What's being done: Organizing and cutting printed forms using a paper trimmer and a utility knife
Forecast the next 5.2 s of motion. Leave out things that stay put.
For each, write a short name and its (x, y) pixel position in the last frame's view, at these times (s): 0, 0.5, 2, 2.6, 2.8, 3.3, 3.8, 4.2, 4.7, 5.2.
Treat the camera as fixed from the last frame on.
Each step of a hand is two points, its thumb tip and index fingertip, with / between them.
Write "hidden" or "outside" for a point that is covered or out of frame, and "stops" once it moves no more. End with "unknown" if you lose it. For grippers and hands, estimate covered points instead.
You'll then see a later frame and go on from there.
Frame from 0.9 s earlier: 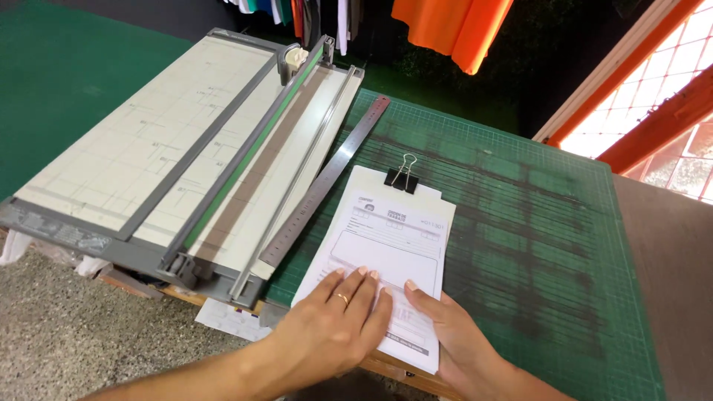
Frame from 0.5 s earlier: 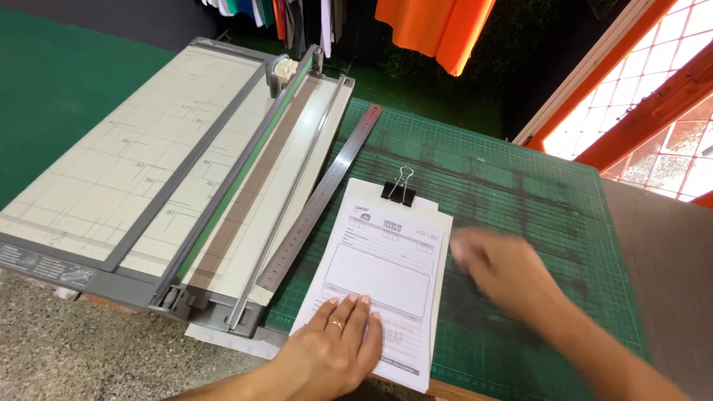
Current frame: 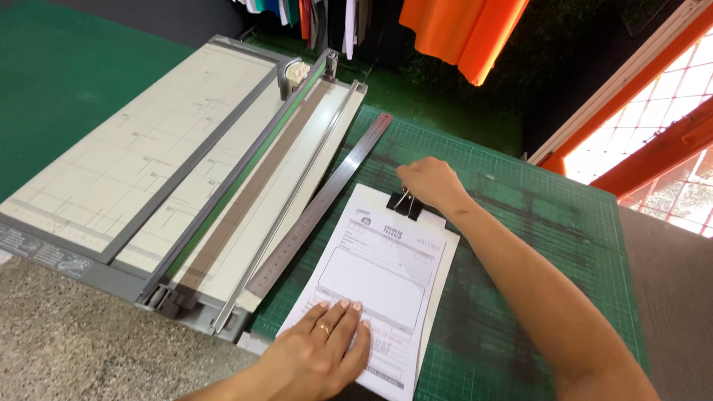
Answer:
stack of printed forms: (374, 287) (376, 285) (385, 275) (383, 282) (384, 280) (385, 276) (385, 276) (387, 275) (390, 275) (393, 278)
black binder clip: (404, 204) (407, 204) (417, 200) (412, 207) (413, 205) (415, 201) (419, 201) (422, 200) (423, 210) (425, 216)
left hand: (354, 348)/(362, 330) (362, 343)/(364, 327) (360, 330)/(372, 313) (358, 328)/(366, 314) (358, 327)/(367, 314) (360, 333)/(368, 316) (360, 329)/(368, 316) (359, 329)/(368, 312) (361, 322)/(373, 305) (359, 321)/(372, 309)
right hand: (407, 179)/(419, 187) (390, 148)/(410, 191) (404, 149)/(406, 194) (415, 145)/(406, 193) (414, 181)/(415, 192) (419, 179)/(415, 193) (422, 176)/(419, 187) (423, 171)/(423, 188) (426, 181)/(426, 199) (432, 190)/(439, 200)

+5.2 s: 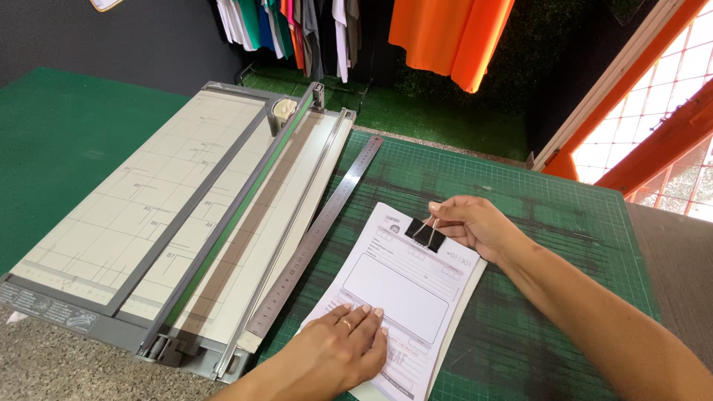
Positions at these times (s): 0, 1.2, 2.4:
stack of printed forms: (398, 301) (445, 263) (451, 254)
black binder clip: (426, 234) (539, 256) (546, 286)
left hand: (366, 350)/(378, 335) (392, 280)/(370, 234) (506, 266)/(589, 256)
right hand: (430, 207)/(438, 216) (554, 259)/(561, 248) (556, 295)/(555, 267)

